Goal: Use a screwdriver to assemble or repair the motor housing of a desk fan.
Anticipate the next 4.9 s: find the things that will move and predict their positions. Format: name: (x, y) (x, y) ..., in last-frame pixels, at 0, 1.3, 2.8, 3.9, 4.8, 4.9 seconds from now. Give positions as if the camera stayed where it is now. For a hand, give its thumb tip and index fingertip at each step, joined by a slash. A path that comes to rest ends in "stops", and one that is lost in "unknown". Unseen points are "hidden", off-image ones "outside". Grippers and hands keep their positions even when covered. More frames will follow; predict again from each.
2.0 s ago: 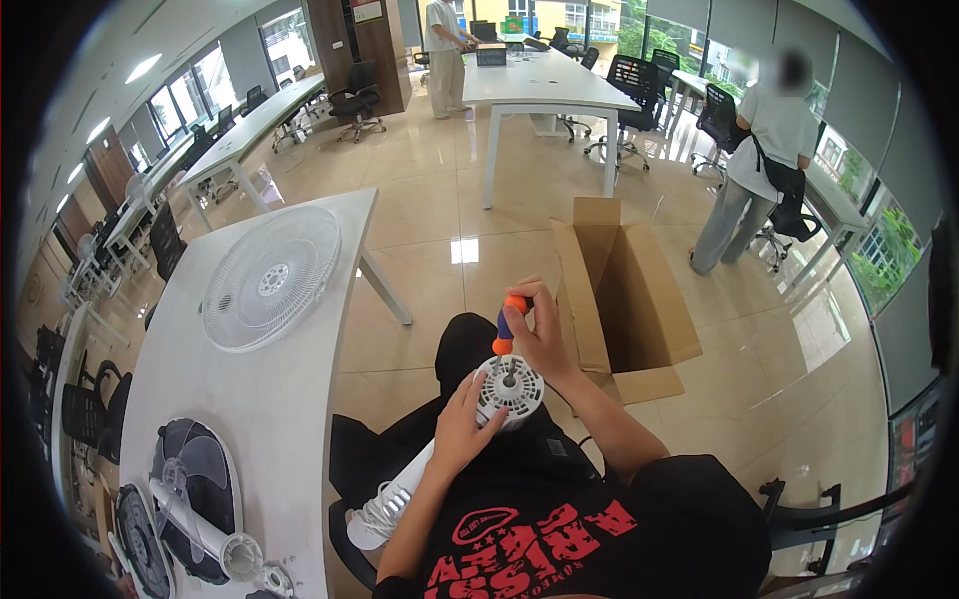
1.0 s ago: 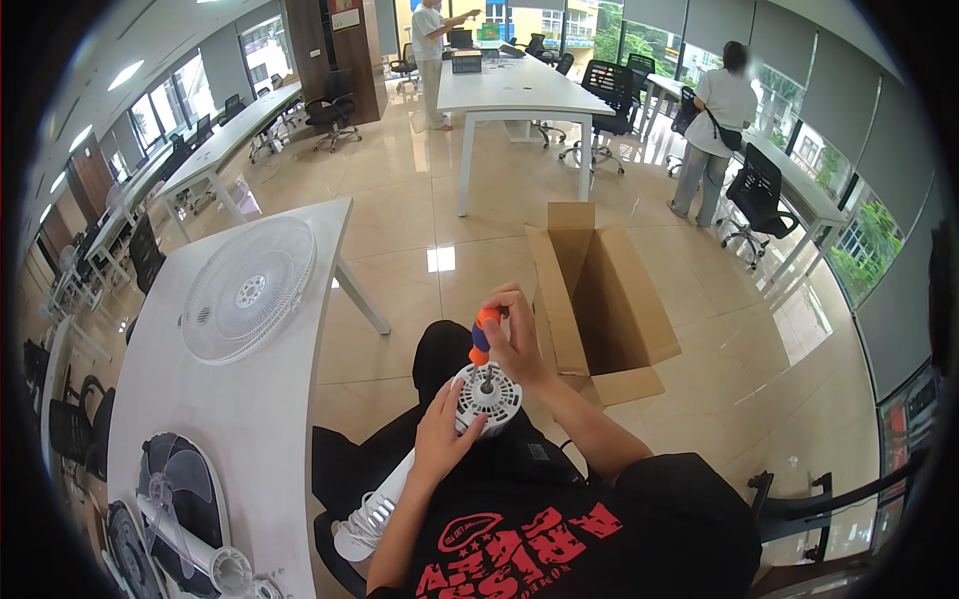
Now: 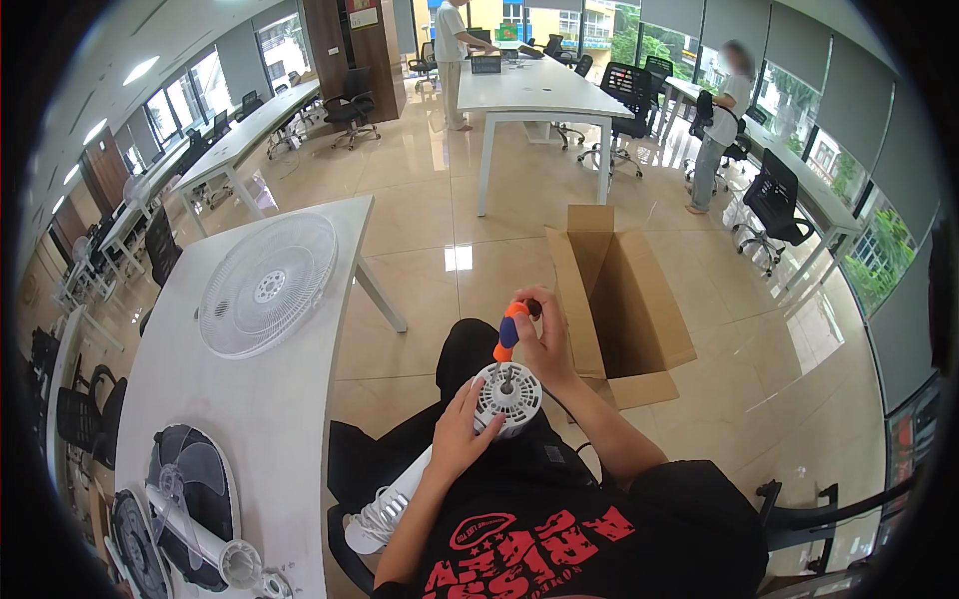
orange and blue screwdriver: (506, 337) (549, 358) (557, 357) (533, 351) stops
white fan motor housing with column: (505, 400) (536, 415) (536, 417) (526, 409) stops
left hand: (501, 417)/(477, 379) (526, 434)/(514, 390) (527, 436)/(514, 391) (520, 429)/(502, 386) stops
right hand: (515, 312)/(515, 300) (558, 336)/(562, 325) (566, 337)/(569, 325) (537, 331)/(542, 316) stops

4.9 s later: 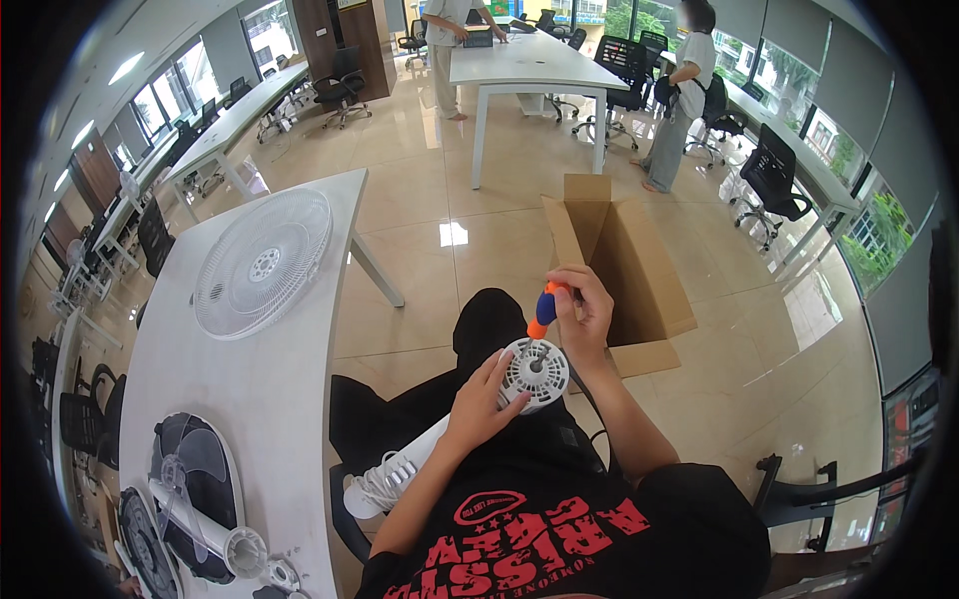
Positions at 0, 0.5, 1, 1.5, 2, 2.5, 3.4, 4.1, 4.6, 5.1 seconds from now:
left hand: (526, 397)/(506, 353) (525, 397)/(506, 353) (525, 396)/(507, 352) (525, 393)/(505, 350) (520, 398)/(502, 354) (524, 392)/(504, 348) (519, 374)/(512, 339) (520, 355)/(522, 338) (520, 362)/(519, 346) (517, 363)/(519, 339)

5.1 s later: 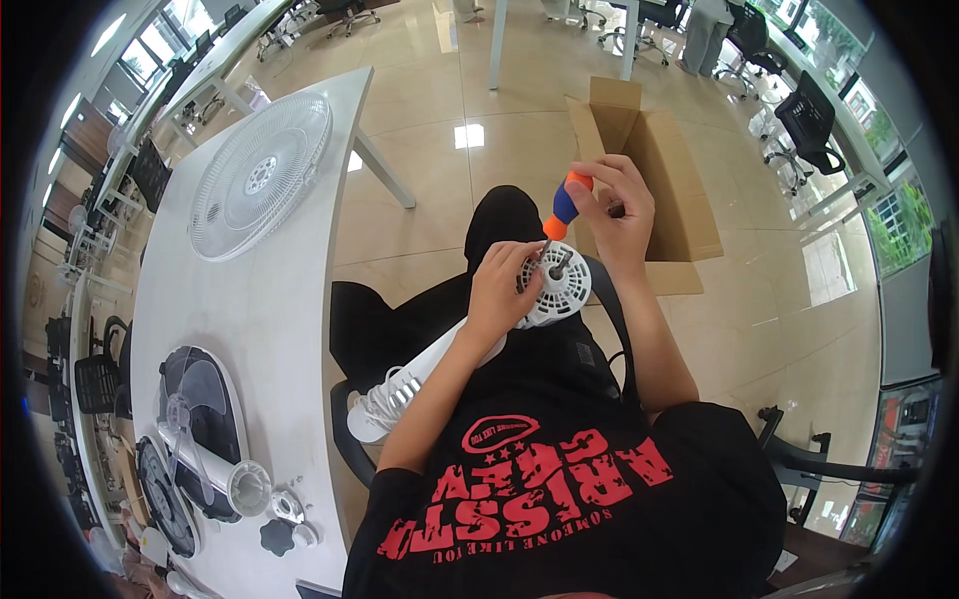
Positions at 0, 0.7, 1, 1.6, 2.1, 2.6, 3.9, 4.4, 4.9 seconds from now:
orange and blue screwdriver: (563, 208) (569, 206) (561, 207) (564, 207) (567, 205) (563, 207) (582, 204) (513, 238) (451, 274)
white fan motor housing with column: (556, 286) (558, 289) (556, 289) (558, 288) (557, 289) (557, 288) (531, 294) (425, 361) (425, 361)
small metal screw: hidden hidden hidden hidden hidden hidden (532, 253) (426, 283) (349, 337)
left hand: (535, 272)/(540, 245) (533, 274)/(540, 246) (533, 274)/(538, 247) (534, 274)/(538, 249) (533, 275)/(538, 248) (534, 275)/(537, 248) (528, 265)/(525, 253) (420, 292)/(418, 285) (351, 341)/(344, 341)
right hand: (578, 182)/(576, 164) (574, 185)/(575, 163) (569, 184)/(572, 162) (568, 187)/(571, 159) (573, 185)/(575, 160) (569, 187)/(569, 163) (600, 178)/(601, 156) (531, 191)/(518, 176) (448, 231)/(430, 223)

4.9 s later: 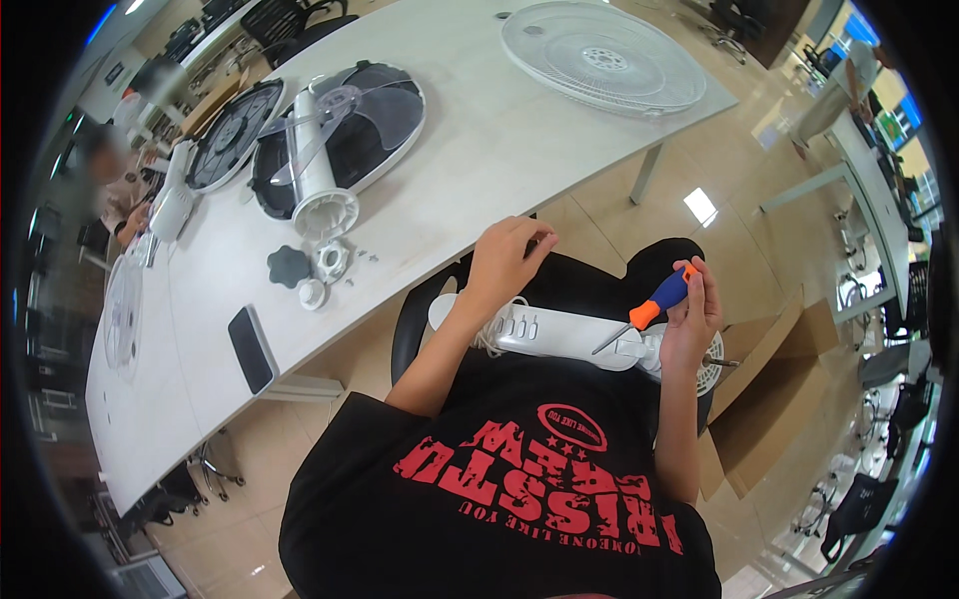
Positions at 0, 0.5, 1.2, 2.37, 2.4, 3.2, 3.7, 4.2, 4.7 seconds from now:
orange and blue screwdriver: (662, 298) (651, 281) (646, 262) (703, 236) (701, 236) (687, 241) stops
white fan motor housing with column: (653, 353) (653, 353) (653, 353) (695, 268) (693, 268) (681, 275) (678, 277) stops
small metal screw: (553, 235) (384, 247) hidden hidden hidden hidden hidden hidden hidden
left hand: (552, 239)/(546, 233) (384, 251)/(382, 245) (353, 285)/(344, 268) (646, 296)/(636, 246) stops
right hand: (697, 276)/(693, 255) (681, 254)/(673, 235) (675, 229)/(664, 208) (723, 216)/(721, 193) (719, 216)/(718, 193) (692, 224)/(698, 200) (686, 229)/(699, 205) (689, 225)/(701, 202) (696, 219)/(709, 202)

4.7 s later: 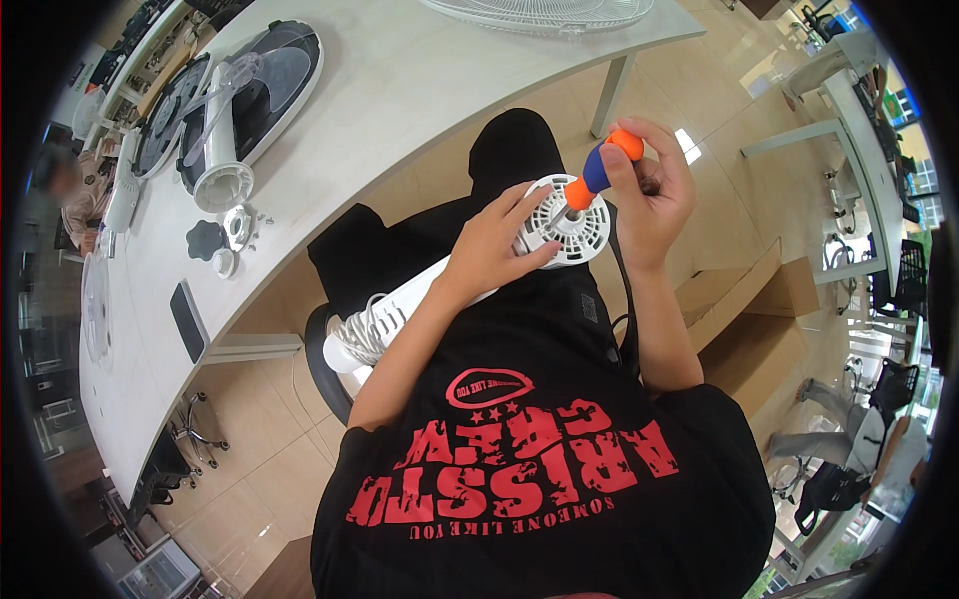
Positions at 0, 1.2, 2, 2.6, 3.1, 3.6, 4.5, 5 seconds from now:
orange and blue screwdriver: (592, 177) (592, 171) (586, 179) (561, 192) (592, 173) (602, 173) (595, 160) (591, 162)
right hand: (598, 147)/(618, 125) (606, 140)/(611, 113) (593, 149)/(603, 125) (569, 173)/(557, 153) (612, 141)/(606, 122) (633, 137)/(615, 113) (623, 122)/(604, 99) (622, 121)/(602, 99)

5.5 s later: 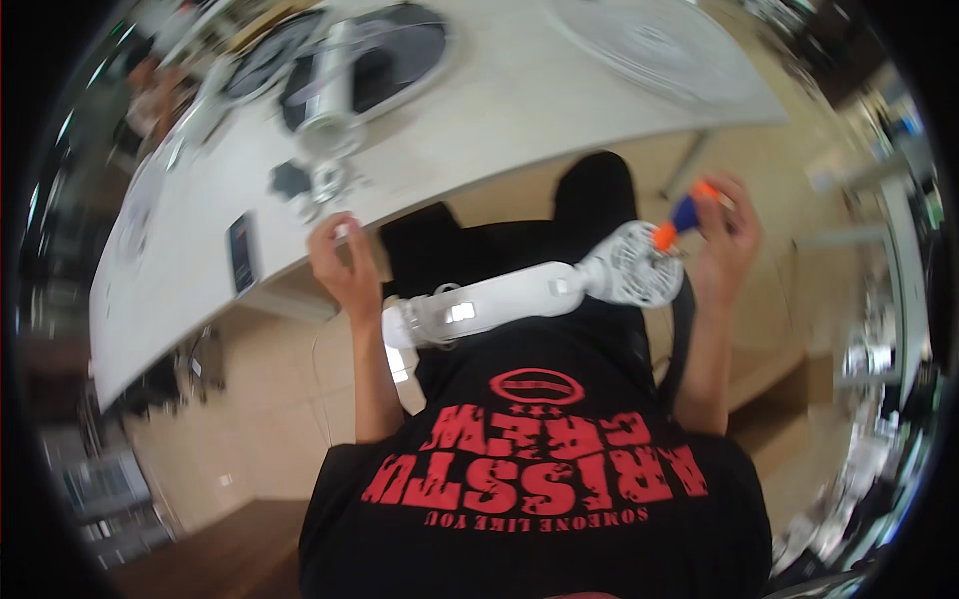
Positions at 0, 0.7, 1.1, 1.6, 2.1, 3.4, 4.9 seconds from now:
left hand: (362, 223)/(351, 216) (630, 283)/(630, 223) (629, 279)/(626, 222) (637, 281)/(644, 231) (616, 266)/(632, 245) (624, 256)/(630, 247) (628, 258)/(633, 248)

